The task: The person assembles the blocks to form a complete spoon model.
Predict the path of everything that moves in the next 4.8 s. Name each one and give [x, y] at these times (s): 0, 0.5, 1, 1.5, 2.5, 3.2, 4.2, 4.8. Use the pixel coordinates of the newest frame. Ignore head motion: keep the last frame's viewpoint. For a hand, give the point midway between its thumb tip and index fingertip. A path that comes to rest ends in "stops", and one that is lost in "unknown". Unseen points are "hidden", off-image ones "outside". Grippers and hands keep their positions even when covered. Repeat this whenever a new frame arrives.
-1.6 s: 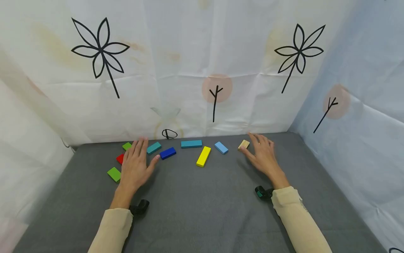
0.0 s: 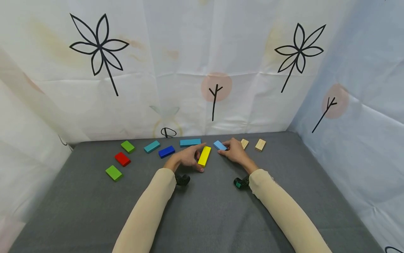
long yellow block: [204, 157] [203, 157] [197, 165] [198, 176] [202, 185] [200, 174] stops
light blue block: [220, 146] [220, 146] [220, 146] [220, 146] [220, 146] [220, 146] [220, 146] [211, 150]
left hand: [204, 157] [203, 157] [197, 167] [200, 177] [203, 187] [201, 176] stops
right hand: [219, 149] [220, 148] [219, 148] [219, 148] [220, 148] [220, 148] [220, 148] [212, 152]

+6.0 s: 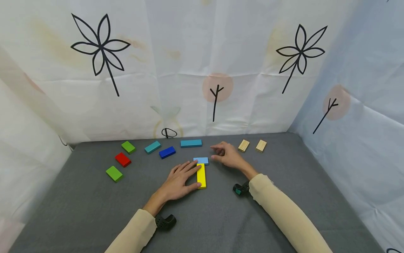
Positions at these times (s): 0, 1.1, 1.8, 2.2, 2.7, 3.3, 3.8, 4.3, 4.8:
plain wooden block: [244, 145] [211, 181] [203, 196] stops
plain wooden block: [261, 145] [261, 145] [261, 145] [261, 145] [261, 145] [261, 146] [242, 151] [209, 194] [204, 215]
right hand: [212, 153] [209, 183] [201, 199] [201, 199] [214, 183] [260, 144] [241, 152] [205, 196] [199, 219]

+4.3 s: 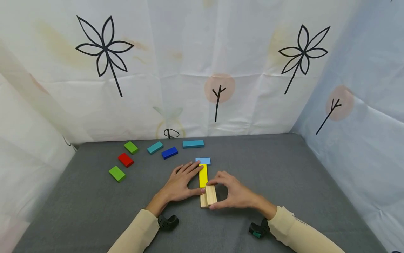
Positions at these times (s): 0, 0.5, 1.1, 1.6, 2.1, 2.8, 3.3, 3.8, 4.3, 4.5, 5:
plain wooden block: [211, 195] [206, 215] stops
long teal block: [193, 143] [193, 143] [193, 143] [193, 143] [193, 143] [193, 144] [199, 147] [201, 155] stops
right hand: [207, 197] [201, 219] [200, 225] [202, 214] [206, 149] [197, 144] [203, 147] [207, 155] [207, 158] [207, 164] [206, 171]

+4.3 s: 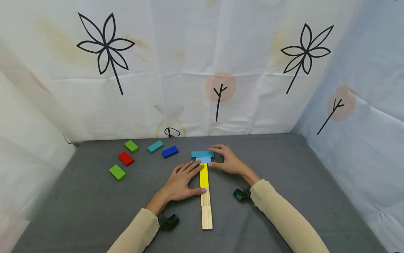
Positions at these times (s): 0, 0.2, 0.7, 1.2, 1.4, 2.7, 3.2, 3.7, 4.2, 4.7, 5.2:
dark blue block: [170, 152] [170, 152] [170, 152] [170, 152] [170, 152] [171, 152] [173, 153] [185, 145] [190, 145] stops
right hand: [208, 158] [208, 163] [206, 170] unknown

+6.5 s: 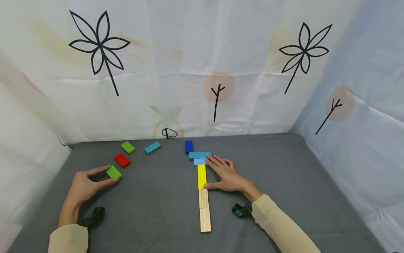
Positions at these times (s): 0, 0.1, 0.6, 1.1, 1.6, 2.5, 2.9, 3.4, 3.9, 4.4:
green block: [114, 173] [115, 170] [165, 144] [203, 142] [208, 144] stops
short teal block: [153, 148] [153, 148] [153, 148] [153, 148] [153, 148] [153, 148] [153, 148] [153, 148] [158, 145] [199, 142]
left hand: [111, 173] [113, 171] [162, 144] [202, 141] [206, 143] [208, 142] [203, 140] [159, 138] [155, 144] [196, 142]

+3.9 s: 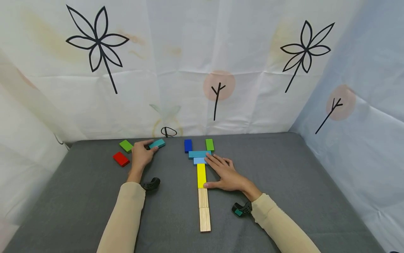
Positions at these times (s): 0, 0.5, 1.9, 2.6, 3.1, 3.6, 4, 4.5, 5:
short teal block: [157, 144] [199, 141] [200, 148] stops
red block: [121, 159] [121, 159] hidden [121, 156] [133, 143] [192, 137] [200, 139] [199, 141] [199, 142]
left hand: [154, 143] [196, 141] [135, 142] [116, 155] [130, 140] [191, 135] [199, 136] [198, 139] [165, 138]

